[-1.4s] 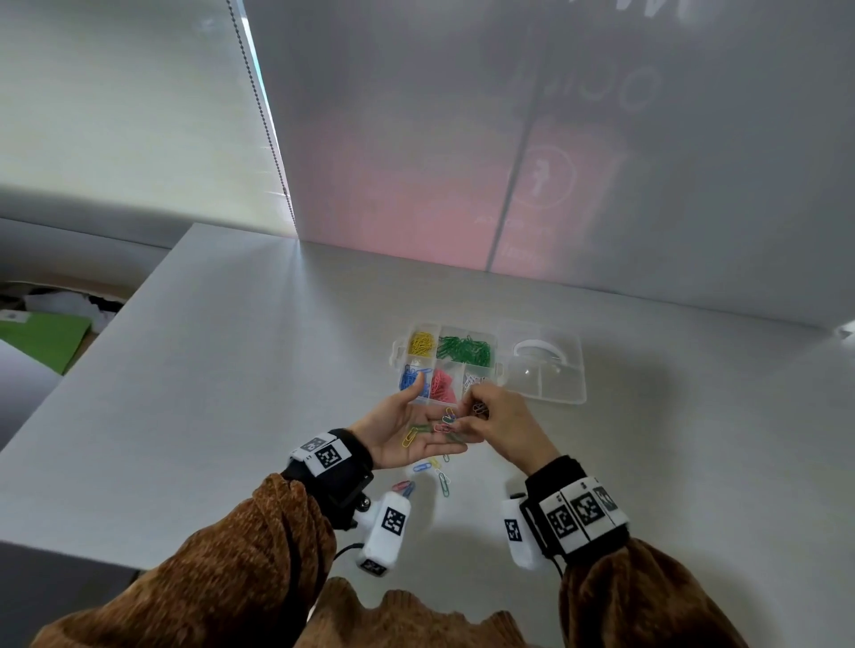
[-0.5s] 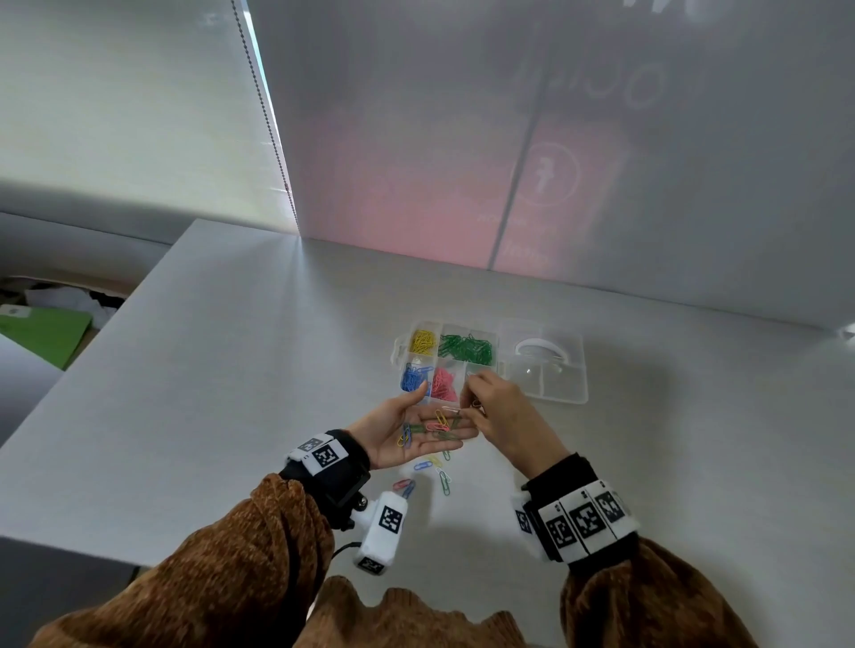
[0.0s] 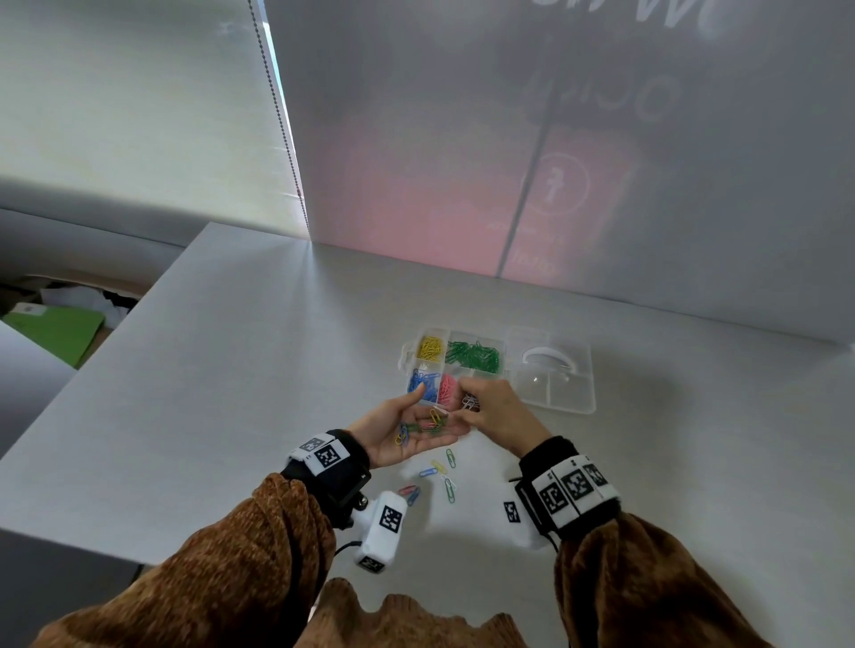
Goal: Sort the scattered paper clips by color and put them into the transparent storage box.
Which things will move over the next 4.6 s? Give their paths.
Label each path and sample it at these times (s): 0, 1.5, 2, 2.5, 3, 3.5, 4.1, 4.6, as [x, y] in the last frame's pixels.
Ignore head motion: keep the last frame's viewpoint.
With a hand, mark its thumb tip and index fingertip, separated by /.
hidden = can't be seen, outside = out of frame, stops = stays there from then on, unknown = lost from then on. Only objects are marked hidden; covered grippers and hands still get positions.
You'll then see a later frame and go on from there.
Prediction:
left hand: [428, 389]/[460, 418] [404, 368]/[459, 405] [411, 371]/[462, 409] [423, 401]/[460, 413] [430, 396]/[459, 403] [402, 395]/[443, 413] [404, 375]/[450, 406] [410, 372]/[459, 404]
right hand: [450, 415]/[451, 410] [442, 422]/[438, 407] [437, 428]/[438, 421] [452, 387]/[442, 391] [418, 412]/[421, 409] [507, 354]/[486, 357] [433, 402]/[431, 399] [431, 408]/[435, 405]

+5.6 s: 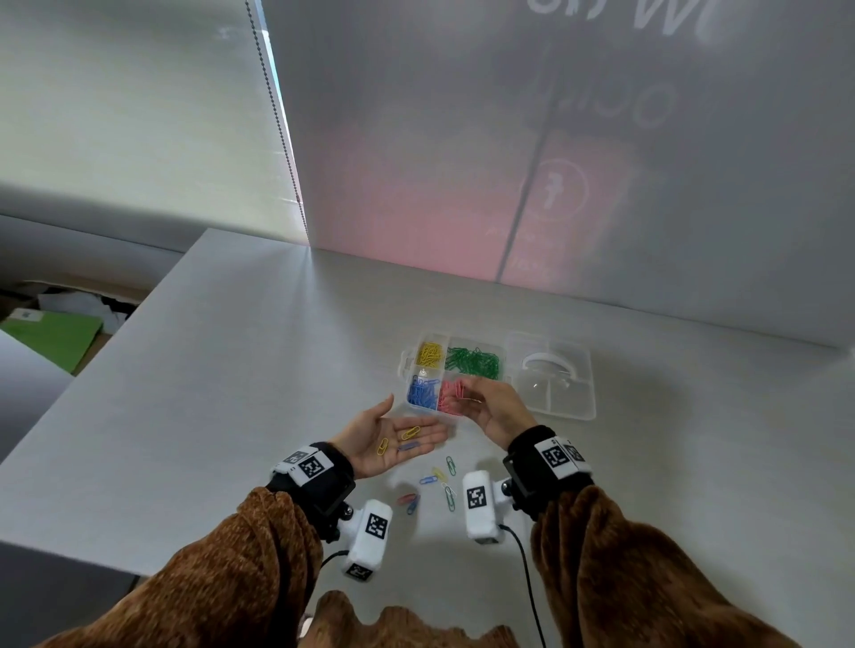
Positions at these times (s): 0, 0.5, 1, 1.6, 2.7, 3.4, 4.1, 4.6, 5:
bunch of mixed-color paper clips: [402, 440] [404, 439] [400, 437] [408, 427] [453, 357] hidden hidden hidden hidden
green paper clip: [452, 466] [452, 466] [452, 466] [452, 466] [452, 466] [452, 466] [461, 463] [471, 448] [479, 436]
left hand: [395, 396]/[438, 427] [395, 377]/[445, 415] [400, 384]/[444, 415] [395, 374]/[442, 410] [390, 379]/[397, 362] [424, 471]/[419, 462] [449, 464]/[453, 460] [415, 503]/[413, 474] [425, 481]/[421, 474]
right hand: [464, 381]/[450, 383] [421, 422]/[423, 415] [393, 443]/[401, 431] [398, 429]/[407, 426] [461, 346]/[447, 348] [455, 447]/[462, 452] [463, 452]/[459, 452] [460, 446]/[458, 455] [480, 432]/[474, 441]

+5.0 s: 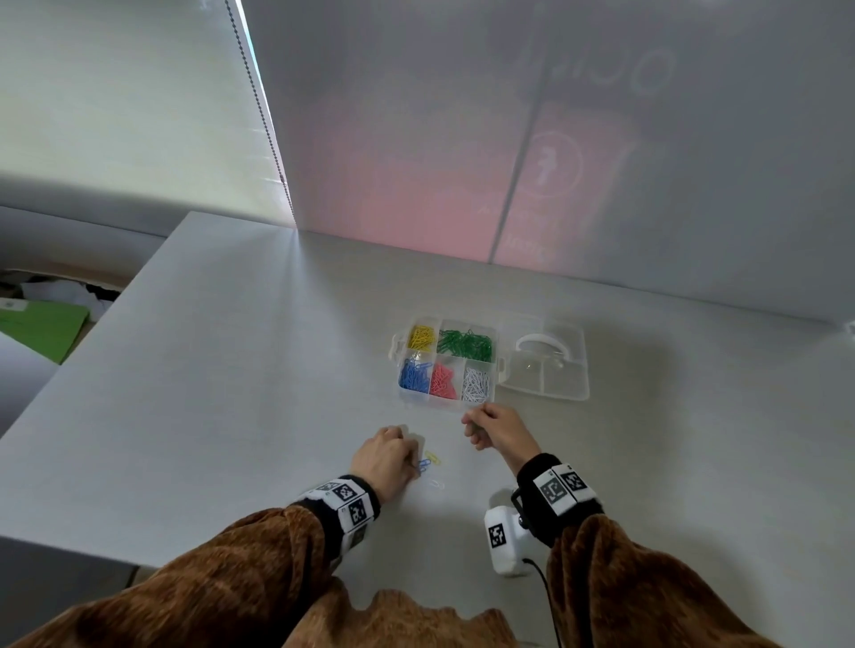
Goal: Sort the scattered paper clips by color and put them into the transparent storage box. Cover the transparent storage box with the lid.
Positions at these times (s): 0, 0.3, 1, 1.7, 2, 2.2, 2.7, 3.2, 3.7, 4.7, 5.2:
transparent compartment storage box: [448, 361] [448, 361] [448, 361] [448, 361] [448, 361] [448, 361] [448, 361] [448, 361] [448, 361] [447, 367] [443, 398]
transparent lid with white handle: [544, 358] [544, 358] [544, 358] [544, 358] [544, 358] [544, 358] [544, 358] [544, 358] [544, 358] [543, 360] [568, 393]
green paper clip: [471, 420] [477, 411] [481, 382] hidden hidden hidden hidden hidden hidden hidden hidden
green paper clip: hidden [480, 413] [485, 383] hidden hidden hidden hidden hidden hidden hidden hidden
left hand: [418, 465]/[414, 457] [418, 453]/[418, 438] [411, 390]/[410, 392] [397, 452]/[399, 451] [401, 472]/[404, 477] [404, 477]/[403, 473] [435, 373]/[440, 371] [438, 483]/[440, 468] [443, 461]/[442, 456] [399, 369]/[387, 354] [391, 408]/[380, 380]
right hand: [472, 414]/[466, 424] [487, 388]/[464, 403] [490, 368]/[471, 369] [435, 441]/[438, 438] [429, 458]/[433, 450] [431, 457]/[435, 454] [478, 381]/[475, 374] [439, 325]/[435, 315] [488, 389]/[507, 367] [537, 392]/[531, 382] [573, 414]/[572, 397]

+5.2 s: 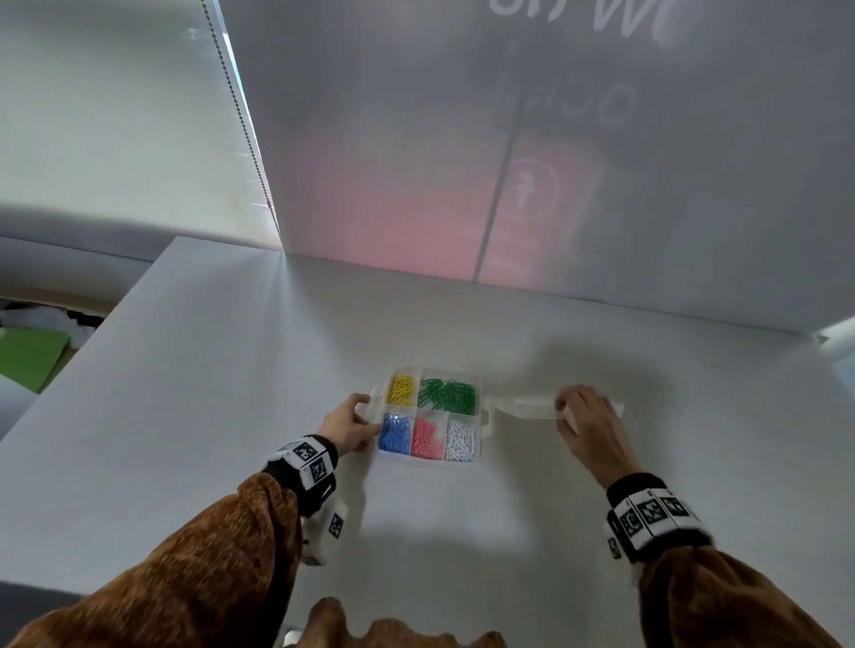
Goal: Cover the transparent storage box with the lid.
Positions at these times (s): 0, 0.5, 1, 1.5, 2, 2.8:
transparent compartment storage box: [432, 417] [439, 455] [439, 456] [439, 456] [439, 456] [442, 444]
transparent lid with white handle: [552, 408] [477, 409] [428, 355] [441, 428] [440, 448] [444, 438]
left hand: [380, 428]/[368, 401] [384, 451]/[368, 430] [396, 381]/[396, 359] [400, 430]/[387, 412] [397, 461]/[369, 425] [400, 443]/[386, 433]
right hand: [559, 429]/[557, 412] [521, 424]/[516, 416] [501, 368]/[486, 363] [491, 453]/[494, 419] [483, 481]/[509, 437] [488, 462]/[498, 462]

